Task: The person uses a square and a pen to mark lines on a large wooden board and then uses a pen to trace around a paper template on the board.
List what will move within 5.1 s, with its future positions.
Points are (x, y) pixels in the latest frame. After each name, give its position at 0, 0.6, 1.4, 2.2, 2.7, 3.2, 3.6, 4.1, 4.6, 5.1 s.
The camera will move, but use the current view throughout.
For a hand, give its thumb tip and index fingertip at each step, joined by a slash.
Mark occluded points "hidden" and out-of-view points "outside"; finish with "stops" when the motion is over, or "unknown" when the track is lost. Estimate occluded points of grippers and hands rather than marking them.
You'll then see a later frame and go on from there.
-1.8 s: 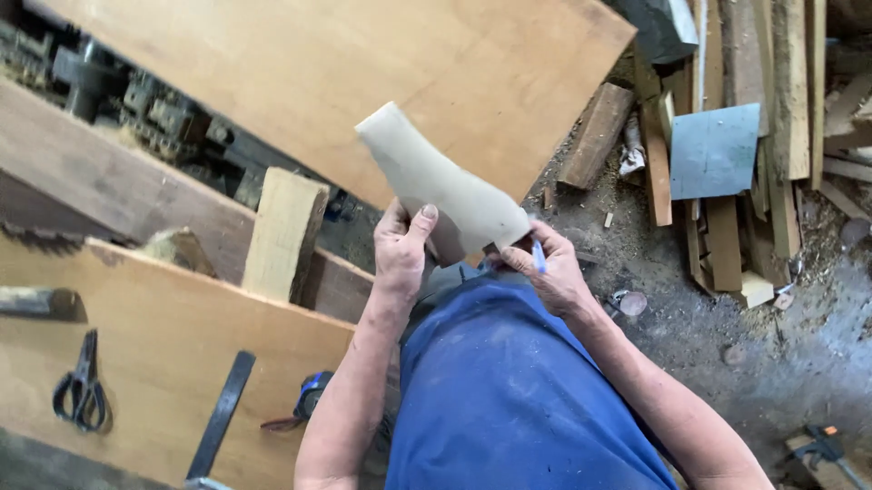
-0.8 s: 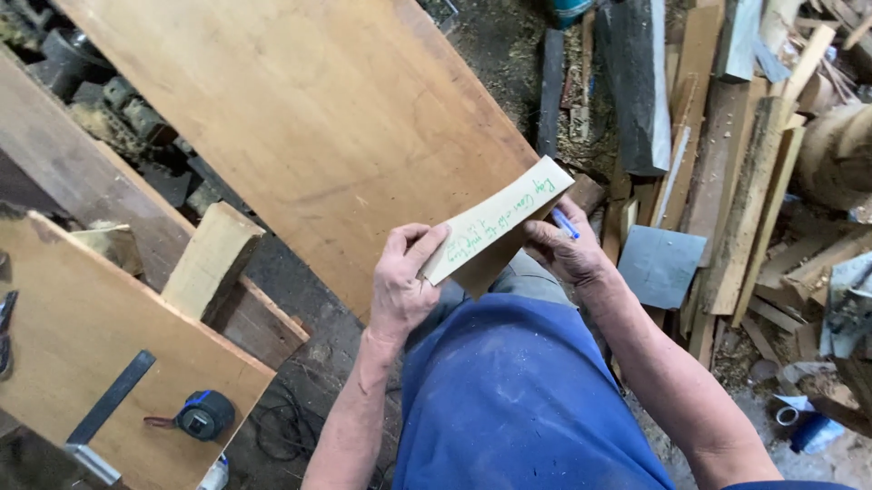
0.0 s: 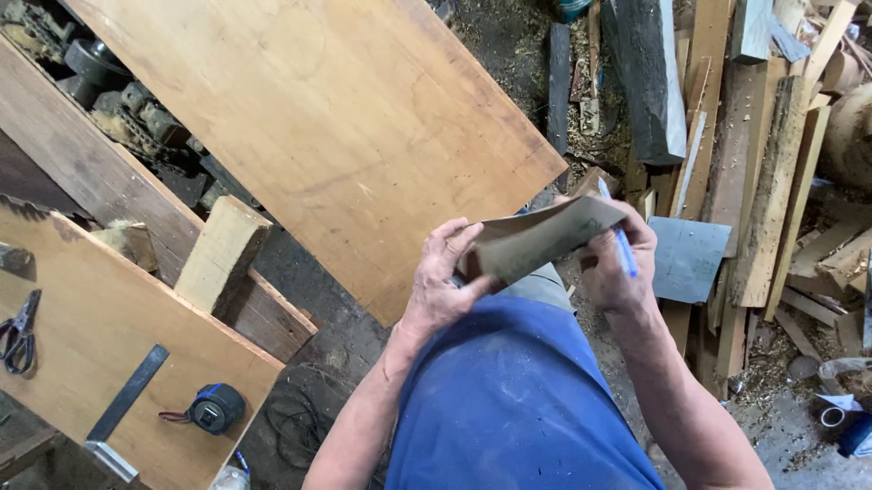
curved beige paper template: (542, 238) (542, 227) (538, 224) (500, 202) (506, 206) (515, 183) (514, 181) (506, 180) (554, 217) (484, 226)
blue and white pen: (619, 234) (642, 208) (634, 205) (552, 245) (581, 196) (594, 172) (591, 171) (579, 164) (658, 141) (592, 169)
left hand: (496, 280)/(479, 227) (487, 240)/(456, 203) (474, 243)/(442, 213) (467, 241)/(474, 246) (467, 239)/(471, 236) (500, 253)/(476, 199) (491, 250)/(472, 199) (494, 244)/(464, 206) (497, 258)/(496, 231) (453, 256)/(451, 224)
right hand: (590, 213)/(592, 201) (608, 205)/(615, 180) (610, 200)/(622, 182) (517, 258)/(517, 255) (543, 200)/(557, 189) (556, 174)/(570, 164) (553, 176)/(567, 162) (541, 173)/(555, 157) (616, 150)/(616, 141) (559, 172)/(567, 162)

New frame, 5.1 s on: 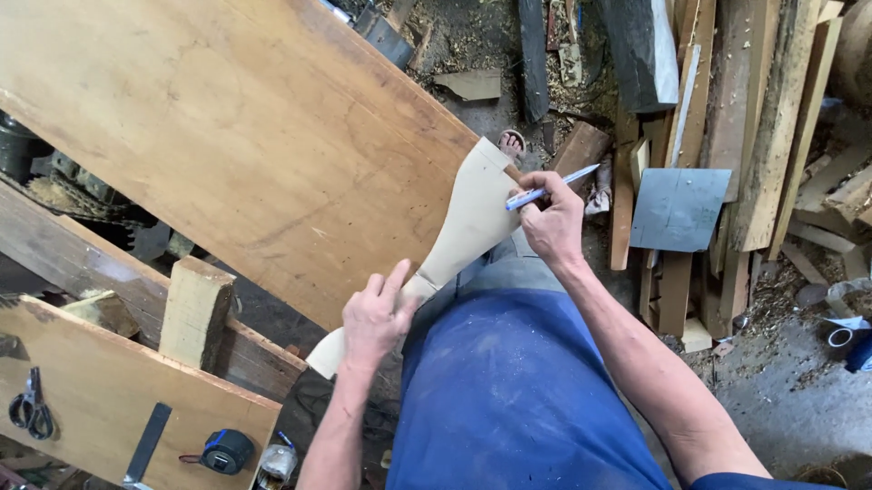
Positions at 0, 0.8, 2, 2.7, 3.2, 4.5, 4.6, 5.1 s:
curved beige paper template: (443, 261) (454, 251) (446, 270) (452, 275) (454, 278) (462, 275) stops
blue and white pen: (550, 186) (546, 180) (547, 177) (551, 169) (553, 169) (563, 164) (547, 172) (549, 173)
left hand: (416, 295)/(409, 264) (440, 291)/(433, 257) (430, 308)/(416, 291) (434, 321)/(426, 305) (432, 322)/(425, 305) (377, 363)/(352, 352) (374, 362)/(358, 356) (371, 359)/(371, 358)
right hand: (516, 191)/(523, 182) (504, 180)/(517, 168) (508, 181)/(515, 171) (511, 178)/(521, 167) (510, 178)/(522, 167) (529, 172)/(530, 168) (515, 182)/(518, 169) (512, 180)/(521, 165)

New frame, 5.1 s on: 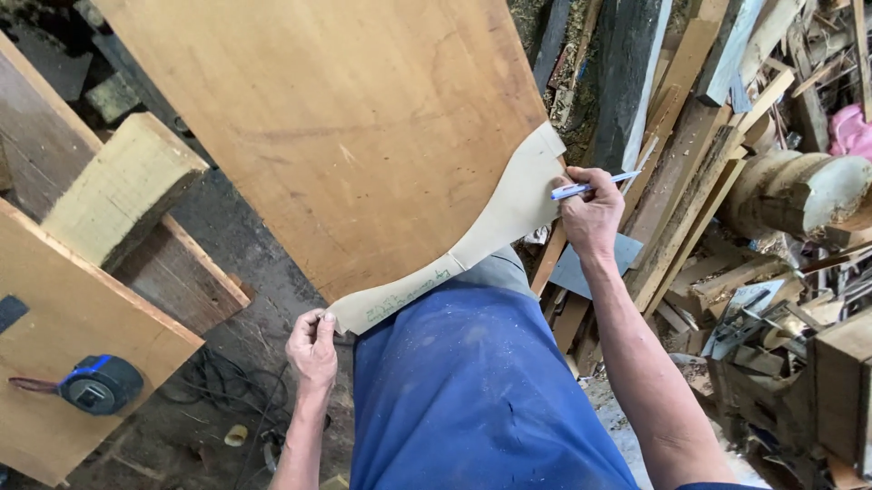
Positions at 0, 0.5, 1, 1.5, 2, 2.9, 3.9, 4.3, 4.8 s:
blue and white pen: (593, 184) (594, 225) (596, 193) (596, 188) (602, 183) (592, 170) stops
left hand: (326, 313)/(325, 312) (315, 305)/(314, 302) (318, 306)/(314, 302) (319, 302)/(314, 300) (320, 301)/(311, 300) (314, 300)/(305, 301) (314, 300)/(304, 301) (321, 303)/(316, 298) (321, 299)/(317, 299)
right hand: (554, 177)/(568, 167) (562, 218)/(575, 201) (561, 187)/(571, 182) (560, 180)/(572, 177) (568, 174)/(577, 179) (582, 180)/(575, 176) (567, 177)/(573, 177) stops

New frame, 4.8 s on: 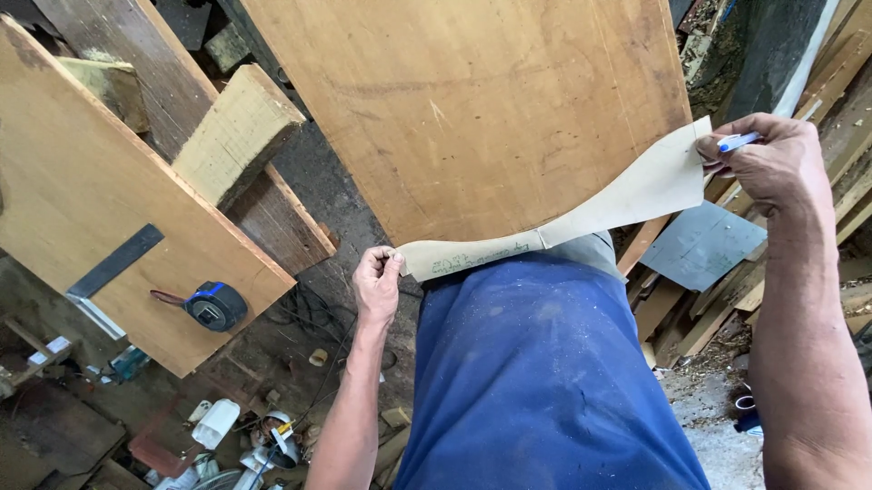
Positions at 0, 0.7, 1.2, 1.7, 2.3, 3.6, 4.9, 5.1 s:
blue and white pen: (740, 140) (741, 141) (752, 138) (710, 159) (658, 185) (640, 195) (711, 163) (735, 155)
left hand: (397, 254)/(394, 254) (399, 255)/(395, 256) (398, 256)/(401, 249) (428, 263)/(409, 257) (409, 250)/(398, 253) (403, 249)/(393, 246) stops
right hand: (699, 142)/(709, 143) (699, 143)/(710, 144) (704, 149)/(709, 140) (647, 168)/(684, 147) (607, 192)/(633, 190) (586, 211)/(623, 210) (663, 160)/(684, 170) (666, 158)/(706, 159)

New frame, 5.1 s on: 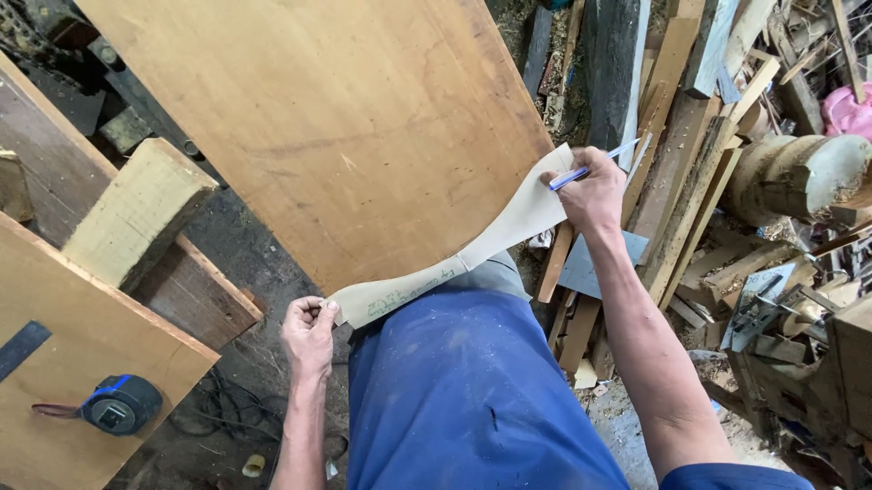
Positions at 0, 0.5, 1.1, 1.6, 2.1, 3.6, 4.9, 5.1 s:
blue and white pen: (590, 166) (599, 162) (602, 159) (602, 160) (585, 167) (536, 212) (519, 203) (516, 200)
left hand: (332, 302)/(320, 300) (331, 303)/(319, 302) (332, 303)/(319, 302) (331, 303)/(319, 302) (332, 303)/(319, 300) (331, 303)/(312, 292) (336, 307)/(304, 300) (361, 282)/(339, 280)
right hand: (544, 177)/(572, 172) (562, 166)/(578, 169) (563, 164)/(579, 168) (564, 164)/(582, 168) (559, 167)/(558, 159) (494, 231)/(525, 220) (506, 226)/(515, 200) (504, 225)/(513, 198)

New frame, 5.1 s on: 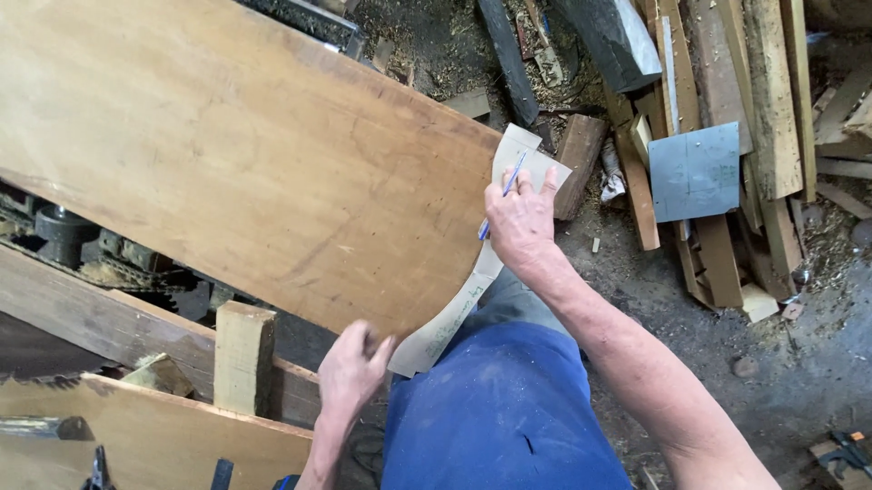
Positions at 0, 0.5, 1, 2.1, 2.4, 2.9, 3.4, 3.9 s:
blue and white pen: (503, 195) (501, 190) (453, 223) (489, 127) (485, 147) (469, 243) (476, 271) (490, 120)
left hand: (396, 338)/(378, 345) (485, 207)/(488, 191) (465, 222)/(471, 213) (502, 123)/(504, 126) (500, 138)/(503, 130) (484, 231)/(485, 224) (488, 254)/(489, 242) (503, 119)/(504, 119)

